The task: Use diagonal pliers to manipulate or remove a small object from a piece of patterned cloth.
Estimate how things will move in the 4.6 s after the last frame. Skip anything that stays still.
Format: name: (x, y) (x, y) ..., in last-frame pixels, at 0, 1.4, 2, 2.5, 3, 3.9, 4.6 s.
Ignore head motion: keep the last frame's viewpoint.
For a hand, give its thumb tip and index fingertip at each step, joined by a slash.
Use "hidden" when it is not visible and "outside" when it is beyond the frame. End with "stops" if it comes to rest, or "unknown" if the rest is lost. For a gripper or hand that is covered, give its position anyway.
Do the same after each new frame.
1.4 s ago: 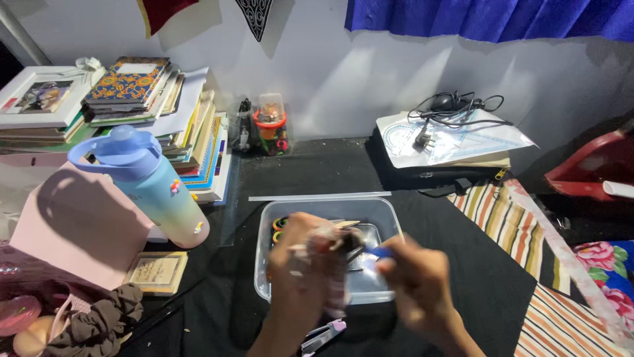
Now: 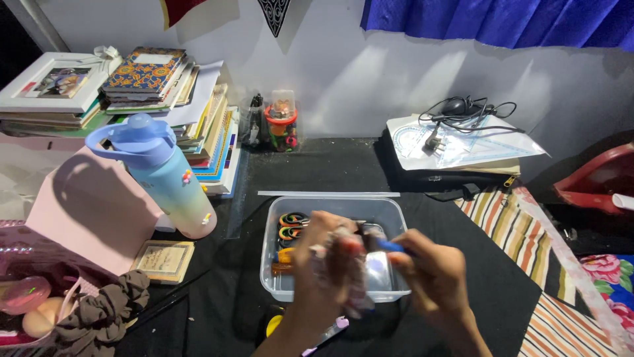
blue-handled diagonal pliers: (374, 243) (414, 210) (371, 230) (377, 233) (406, 210) (415, 209) (413, 212)
red and white checked cloth: (345, 268) (385, 272) (354, 264) (354, 267) (379, 284) (360, 277) (376, 279)
left hand: (357, 251)/(352, 241) (403, 268)/(386, 242) (371, 247)/(362, 249) (376, 249)/(349, 238) (401, 280)/(394, 249) (377, 263)/(373, 248) (405, 270)/(388, 250)
right hand: (392, 252)/(395, 261) (437, 234)/(432, 244) (399, 248)/(398, 257) (402, 249)/(400, 256) (430, 228)/(421, 242) (436, 235)/(420, 248) (442, 238)/(429, 247)

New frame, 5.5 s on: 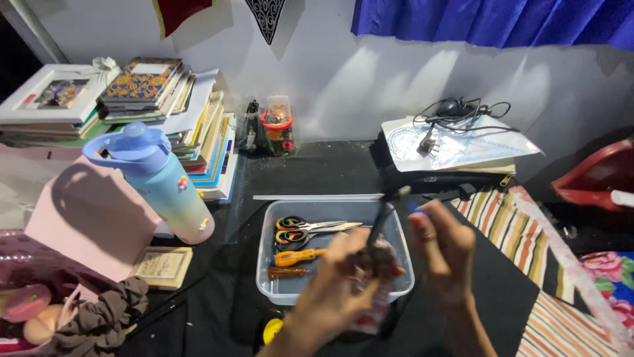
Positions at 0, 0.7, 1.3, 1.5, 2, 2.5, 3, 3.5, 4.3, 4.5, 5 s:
blue-handled diagonal pliers: (395, 201) (360, 228) (382, 211) (352, 224) (355, 226) (379, 219) (408, 205) (391, 211) (399, 204) (359, 228) (385, 217)
red and white checked cloth: (372, 280) (341, 265) (367, 275) (332, 256) (341, 262) (363, 272) (376, 289) (354, 269) (363, 279) (341, 267) (366, 282)
left hand: (384, 277)/(380, 248) (351, 239)/(354, 232) (373, 252)/(369, 245) (337, 228)/(337, 235) (352, 239)/(343, 243) (376, 267)/(364, 242) (399, 269)/(378, 260) (366, 251)/(360, 241) (375, 271)/(374, 252) (354, 250)/(342, 244) (378, 272)/(368, 250)
right hand: (417, 216)/(415, 234) (382, 237)/(382, 248) (410, 226)/(401, 223) (372, 245)/(368, 248) (378, 243)/(376, 250) (403, 235)/(399, 236) (434, 226)/(423, 238) (413, 228)/(405, 244) (423, 225)/(410, 240) (383, 242)/(387, 251) (411, 230)/(406, 241)

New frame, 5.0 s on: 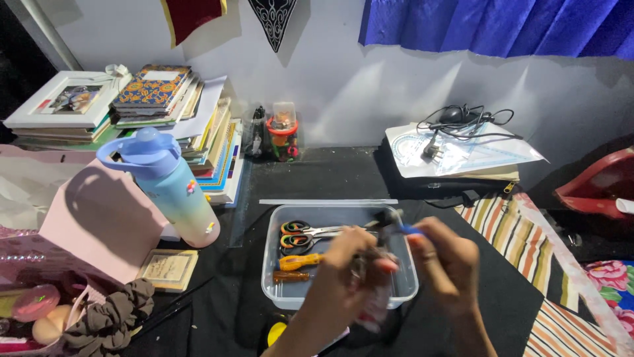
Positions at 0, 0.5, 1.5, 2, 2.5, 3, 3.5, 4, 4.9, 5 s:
blue-handled diagonal pliers: (389, 223) (404, 213) (355, 238) (373, 236) (402, 219) (400, 212) (363, 231) (373, 213) (363, 254) (366, 257)
red and white checked cloth: (371, 286) (375, 290) (340, 275) (351, 275) (380, 296) (371, 286) (354, 276) (315, 234) (319, 252) (316, 251)
left hand: (383, 276)/(374, 255) (397, 274)/(381, 257) (344, 250)/(344, 246) (357, 243)/(357, 250) (403, 278)/(380, 257) (390, 270)/(375, 252) (374, 256)/(368, 257) (331, 231)/(295, 187) (335, 238)/(331, 217) (335, 236)/(328, 229)
right hand: (416, 236)/(410, 247) (428, 230)/(418, 243) (381, 258)/(380, 263) (403, 248)/(396, 259) (429, 236)/(423, 243) (422, 229)/(414, 243) (389, 247)/(389, 260) (400, 221)/(394, 235) (361, 243)/(349, 242) (389, 220)/(370, 226)

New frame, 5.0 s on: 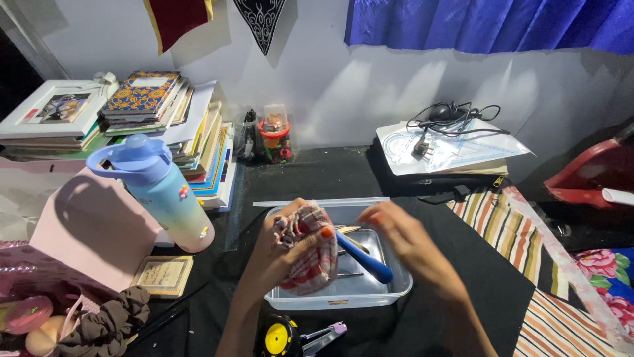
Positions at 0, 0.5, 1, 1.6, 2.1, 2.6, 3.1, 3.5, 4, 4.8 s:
blue-handled diagonal pliers: (357, 253) (377, 198) (350, 220) (377, 204) (359, 218) (351, 226) (379, 213) (371, 214) (404, 203) (410, 208)
red and white checked cloth: (307, 249) (292, 233) (327, 256) (353, 261) (339, 255) (332, 257) (358, 265) (345, 263) (360, 268) (363, 276)
left hand: (326, 233)/(319, 227) (302, 219)/(299, 202) (345, 236)/(340, 235) (353, 260)/(354, 235) (340, 249)/(345, 232) (339, 233)/(333, 241) (365, 251)/(361, 236) (354, 256)/(351, 241) (372, 253)/(361, 246) (375, 261)/(371, 248)
right hand: (378, 215)/(362, 222) (397, 217)/(390, 214) (363, 236)/(365, 236) (395, 219)/(390, 227) (380, 229)/(379, 238) (366, 238)/(369, 243) (401, 219)/(392, 228) (394, 224)/(385, 237) (425, 217)/(413, 235) (434, 225)/(416, 236)

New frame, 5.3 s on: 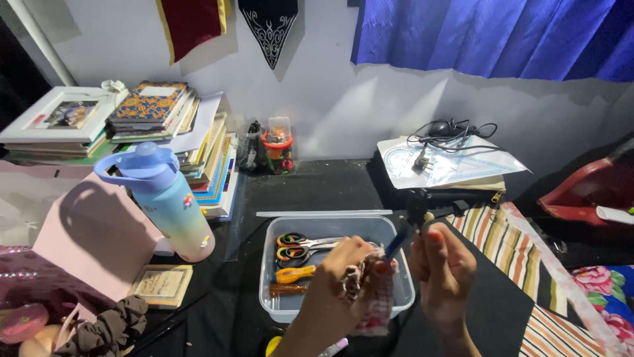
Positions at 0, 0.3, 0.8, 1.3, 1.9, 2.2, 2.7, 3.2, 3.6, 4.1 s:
blue-handled diagonal pliers: (417, 218) (379, 234) (410, 219) (396, 224) (353, 253) (409, 223) (391, 234) (362, 251) (388, 228) (360, 256)
red and white checked cloth: (369, 290) (355, 280) (365, 296) (360, 290) (329, 269) (360, 291) (354, 287) (338, 278) (350, 278) (335, 274)
left hand: (385, 273)/(378, 264) (357, 266)/(357, 255) (386, 271)/(374, 271) (375, 270)/(363, 270) (330, 241)/(330, 246) (380, 273)/(371, 263) (379, 279)/(364, 262) (343, 252)/(343, 251) (371, 259)/(360, 247) (342, 241)/(338, 253)
right hand: (436, 236)/(424, 254) (402, 243)/(394, 255) (431, 236)/(416, 248) (416, 242)/(404, 255) (367, 265)/(362, 265) (428, 240)/(411, 249) (416, 246)/(403, 257) (376, 262)/(378, 270) (407, 244)/(399, 259) (377, 265)/(381, 271)

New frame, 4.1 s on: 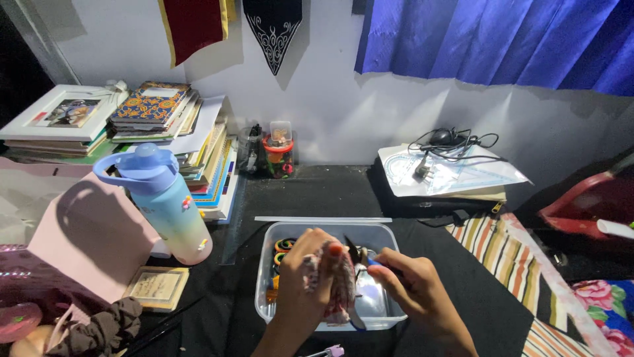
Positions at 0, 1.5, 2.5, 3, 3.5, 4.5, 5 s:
blue-handled diagonal pliers: (358, 261) (392, 230) (388, 236) (359, 265) (357, 272) (384, 247) (406, 228)
red and white checked cloth: (332, 281) (361, 298) (350, 298) (327, 288) (324, 285) (354, 292) (371, 305)
left hand: (339, 247)/(335, 259) (378, 278)/(367, 267) (370, 276)/(353, 269) (323, 256)/(335, 265) (324, 249)/(331, 261) (380, 297)/(368, 267) (387, 292)/(378, 277)
right hand: (374, 270)/(379, 276) (414, 244)/(402, 257) (409, 250)/(400, 267) (372, 277)/(380, 288) (369, 283)/(372, 285) (408, 254)/(398, 264) (429, 245)/(414, 257)

